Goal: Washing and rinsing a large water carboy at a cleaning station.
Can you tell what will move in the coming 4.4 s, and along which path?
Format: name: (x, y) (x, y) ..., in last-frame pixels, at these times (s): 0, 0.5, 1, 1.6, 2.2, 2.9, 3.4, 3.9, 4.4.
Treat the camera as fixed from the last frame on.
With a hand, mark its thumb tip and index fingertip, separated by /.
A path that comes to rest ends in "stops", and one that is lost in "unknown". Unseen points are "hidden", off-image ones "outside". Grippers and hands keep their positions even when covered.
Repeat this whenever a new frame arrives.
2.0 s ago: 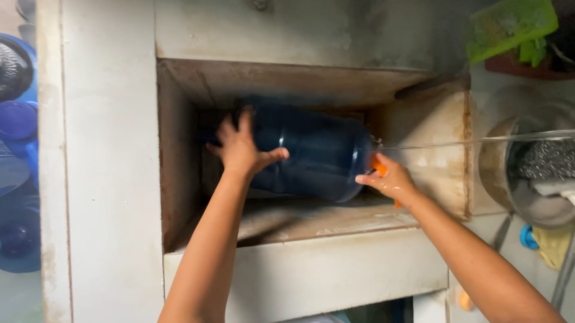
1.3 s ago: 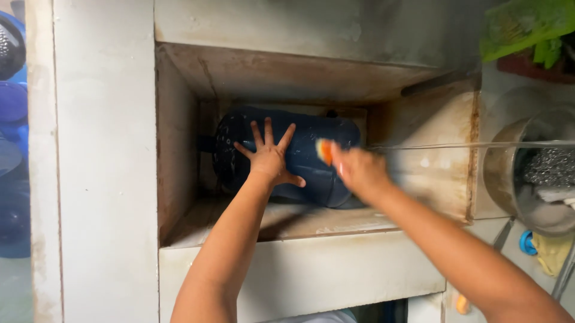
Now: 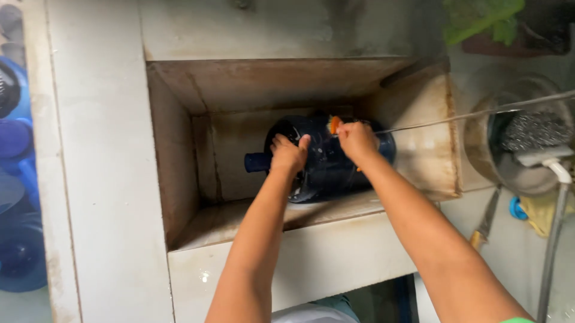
large dark blue water carboy: (325, 159) (336, 163) (390, 154) (385, 159) (376, 157) (375, 135) (378, 136) (377, 143) (368, 152)
small orange scrub brush: (343, 139) (528, 145) (567, 180) stops
left hand: (310, 140)/(276, 136) (286, 165)/(276, 151) (429, 139)/(416, 112) (440, 150)/(423, 122) (385, 147)/(377, 109) (342, 135)/(330, 123) (356, 144)/(367, 116) (355, 152)/(362, 133) (412, 161)/(396, 125)
right hand: (338, 131)/(340, 137) (497, 140)/(506, 128) (479, 84)/(462, 93) (447, 122)/(435, 117) (396, 107)/(400, 105) (428, 85)/(413, 91) (427, 86)/(409, 93) (421, 96)/(406, 101) (414, 120)/(401, 121)

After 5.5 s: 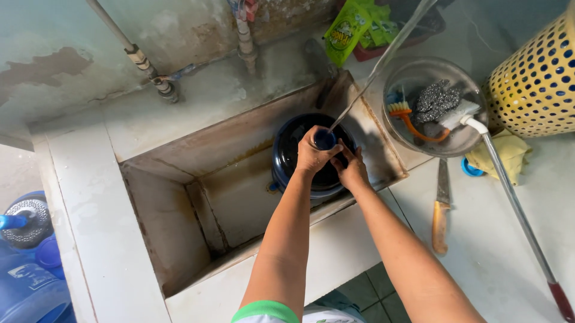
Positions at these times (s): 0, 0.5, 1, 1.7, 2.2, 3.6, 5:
large dark blue water carboy: (312, 157) (311, 159) (311, 157) (251, 175) (234, 173) (253, 120) (284, 81)
left hand: (340, 147)/(328, 134) (340, 148)/(328, 134) (339, 147)/(327, 134) (115, 176)/(116, 165) (30, 225)/(64, 208) (215, 162)/(232, 142) (246, 133)/(247, 119)
right hand: (332, 159)/(341, 138) (331, 160)/(340, 138) (331, 160)/(339, 139) (318, 135)/(329, 125) (330, 129)/(326, 126) (198, 241)/(218, 163) (208, 187)/(224, 112)

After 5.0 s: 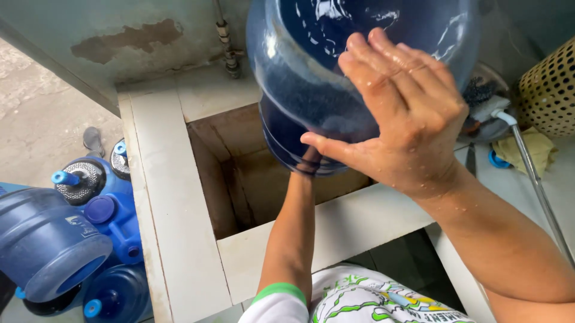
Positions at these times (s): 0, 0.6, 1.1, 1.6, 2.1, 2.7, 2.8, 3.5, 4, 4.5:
large dark blue water carboy: (346, 72) (328, 121) (352, 142) stops
left hand: (295, 122)/(295, 113) (237, 103)/(246, 107) (386, 115)/(372, 96) (387, 122)/(379, 105) (380, 115)/(370, 114) (379, 119)/(370, 118) stops
right hand: (311, 126)/(347, 62) (390, 129)/(402, 125) (394, 140)/(379, 142) (394, 142)/(385, 152) (384, 144)/(385, 151) stops

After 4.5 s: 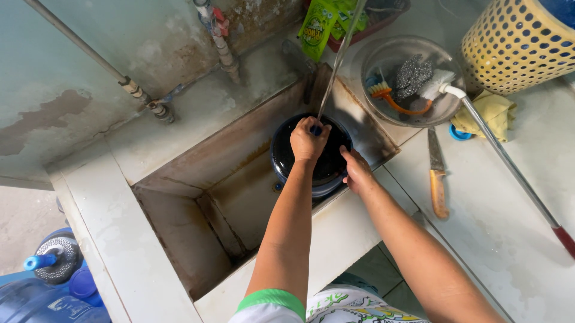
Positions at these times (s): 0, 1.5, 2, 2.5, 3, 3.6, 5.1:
large dark blue water carboy: (312, 156) (238, 192) (218, 188) (225, 185) (259, 143) (241, 132) (291, 138)
left hand: (327, 126)/(319, 127) (80, 235)/(64, 237) (72, 280)/(73, 277) (60, 297)/(65, 290) (165, 217)/(181, 202) (260, 181)/(225, 158) (284, 116)/(261, 113)
right hand: (342, 147)/(352, 150) (317, 130)/(308, 135) (315, 129)/(314, 121) (350, 158)/(342, 132) (312, 152)/(342, 97) (205, 188)/(222, 99) (324, 140)/(327, 136)

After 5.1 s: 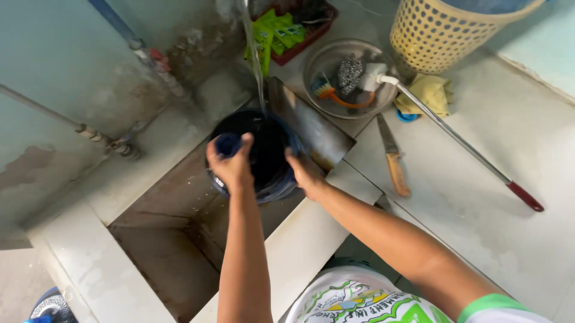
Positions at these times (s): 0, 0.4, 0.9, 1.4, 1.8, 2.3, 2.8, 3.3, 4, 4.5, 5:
large dark blue water carboy: (258, 155) (284, 161) (283, 157) stops
left hand: (244, 138)/(223, 138) (288, 136)/(278, 130) (265, 123)/(275, 133) (259, 122)/(278, 135) (262, 122)/(279, 135) (261, 121)/(278, 133) (263, 121)/(278, 133) (268, 119)/(280, 133) stops
right hand: (289, 152)/(297, 146) (312, 146)/(318, 151) (308, 150)/(319, 149) (309, 150)/(319, 148) (308, 150)/(319, 146) (309, 149)/(319, 146) (309, 149)/(318, 145) (310, 149)/(320, 146) stops

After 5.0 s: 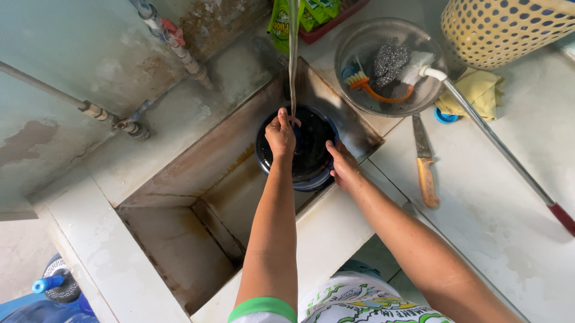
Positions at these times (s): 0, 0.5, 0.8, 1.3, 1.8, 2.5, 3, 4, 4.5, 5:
large dark blue water carboy: (298, 148) (299, 149) (300, 149) (276, 153) (213, 194) (242, 178) (255, 158) (307, 142) (301, 139) (294, 138)
left hand: (283, 107)/(295, 123) (284, 108)/(296, 122) (283, 108)/(296, 123) (226, 122)/(255, 139) outside/(34, 272) (62, 253)/(91, 242) (133, 244)/(150, 236) (245, 185)/(268, 172) (259, 167)/(255, 166) (268, 173)/(259, 168)
right hand: (328, 142)/(337, 139) (329, 142)/(338, 140) (329, 142)/(334, 138) (335, 138)/(332, 130) (288, 122)/(292, 124) (323, 117)/(327, 112) (325, 112)/(335, 106) (321, 166)/(321, 124) (308, 153)/(311, 114) (301, 153)/(303, 110)

